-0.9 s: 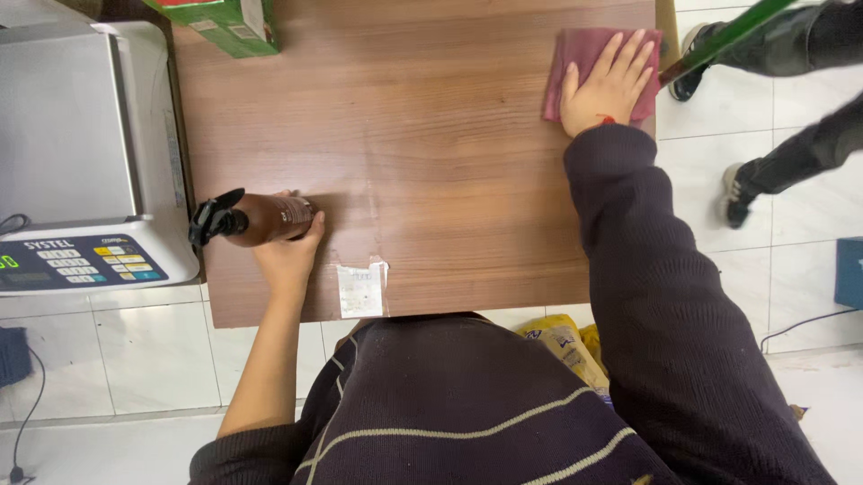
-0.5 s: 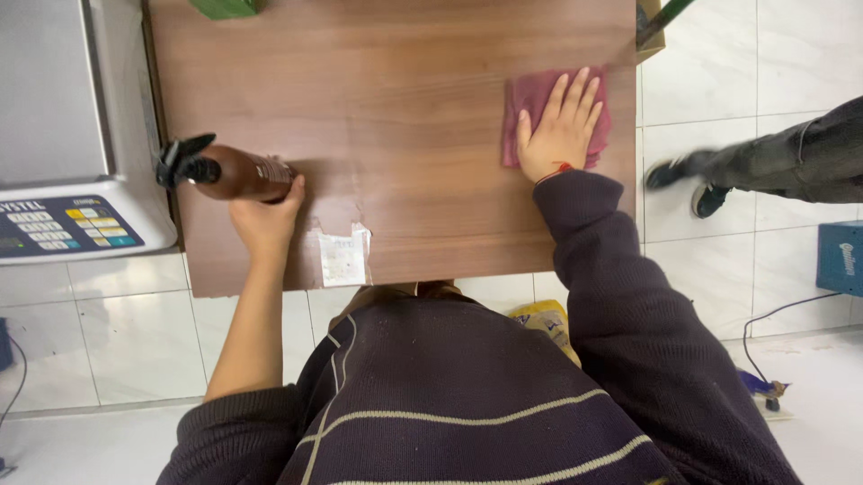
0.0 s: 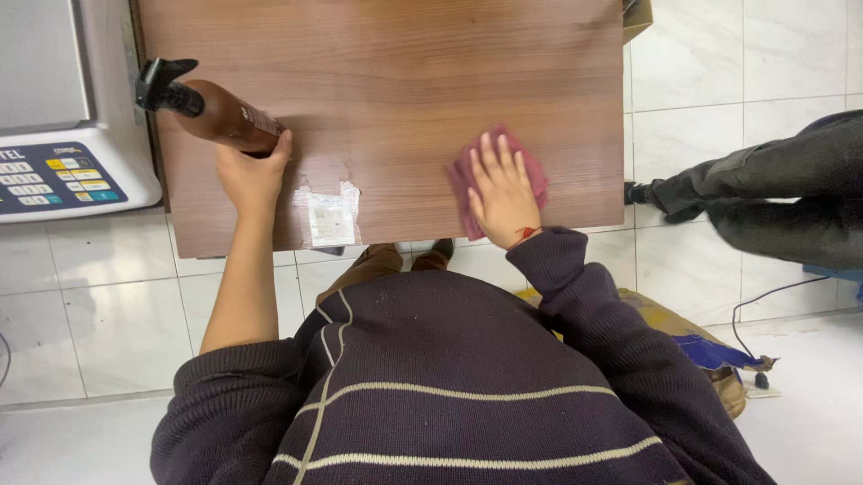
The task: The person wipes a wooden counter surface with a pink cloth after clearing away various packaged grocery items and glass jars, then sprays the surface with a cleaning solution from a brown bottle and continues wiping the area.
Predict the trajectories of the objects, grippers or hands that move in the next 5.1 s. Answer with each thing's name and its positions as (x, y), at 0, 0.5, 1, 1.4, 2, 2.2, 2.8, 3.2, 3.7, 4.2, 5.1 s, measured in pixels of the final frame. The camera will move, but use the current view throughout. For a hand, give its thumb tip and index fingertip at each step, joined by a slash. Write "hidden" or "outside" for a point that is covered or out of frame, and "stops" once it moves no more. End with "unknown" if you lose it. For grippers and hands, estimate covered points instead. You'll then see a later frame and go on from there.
pink cloth: (499, 182) (473, 192) (504, 144) (508, 142) (543, 81) (542, 42) (426, 33) outside (263, 8) (237, 172) (400, 139)
brown spray bottle: (218, 113) (227, 118) (225, 119) (228, 121) (229, 125) (230, 122) (225, 127) (238, 124) (200, 155) (40, 219) (170, 156)
left hand: (289, 139)/(245, 125) (292, 145)/(252, 130) (291, 145)/(255, 132) (294, 148)/(260, 136) (294, 145)/(268, 130) (295, 144)/(275, 139) (291, 146)/(269, 124) (301, 147)/(280, 128) (288, 163)/(255, 136) (193, 186)/(121, 166) (285, 154)/(221, 123)
right hand: (473, 191)/(472, 151) (462, 197)/(442, 178) (492, 147)/(480, 120) (488, 151)/(479, 119) (521, 83)/(563, 41) (515, 33)/outside (405, 54)/(409, 2) outside (241, 46)/outside (244, 226)/(206, 184) (371, 161)/(386, 110)

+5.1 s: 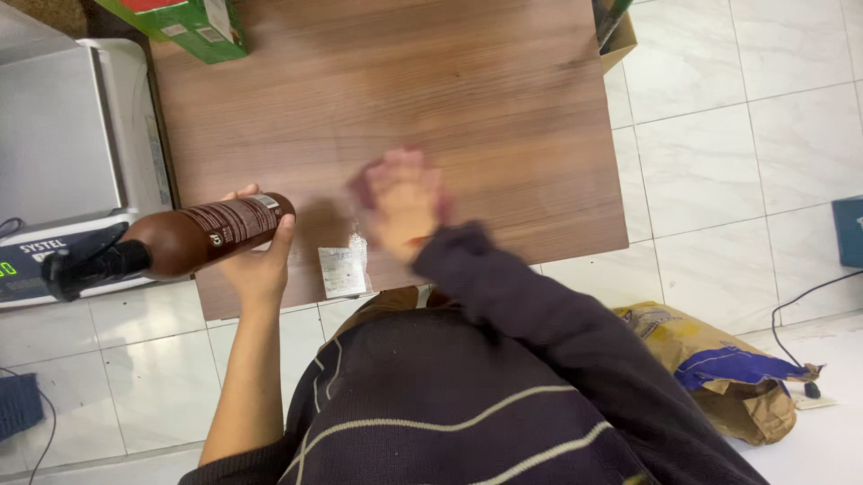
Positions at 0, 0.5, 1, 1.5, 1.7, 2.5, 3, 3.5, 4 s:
pink cloth: (399, 191) (460, 196) (546, 166) (545, 163) (530, 165) (284, 206) (295, 210) stops
brown spray bottle: (189, 240) (243, 212) (457, 140) (460, 123) (459, 160) (177, 236) stops
left hand: (294, 217)/(234, 198) (331, 216)/(282, 191) (464, 168)/(438, 126) (475, 164)/(449, 127) (468, 190)/(441, 142) (254, 239)/(202, 222) (204, 289)/(145, 247) outside outside
right hand: (376, 210)/(385, 162) (441, 222)/(434, 181) (510, 176)/(531, 135) (510, 173)/(530, 132) (496, 179)/(506, 139) (293, 242)/(279, 198) (283, 261)/(297, 241) outside outside

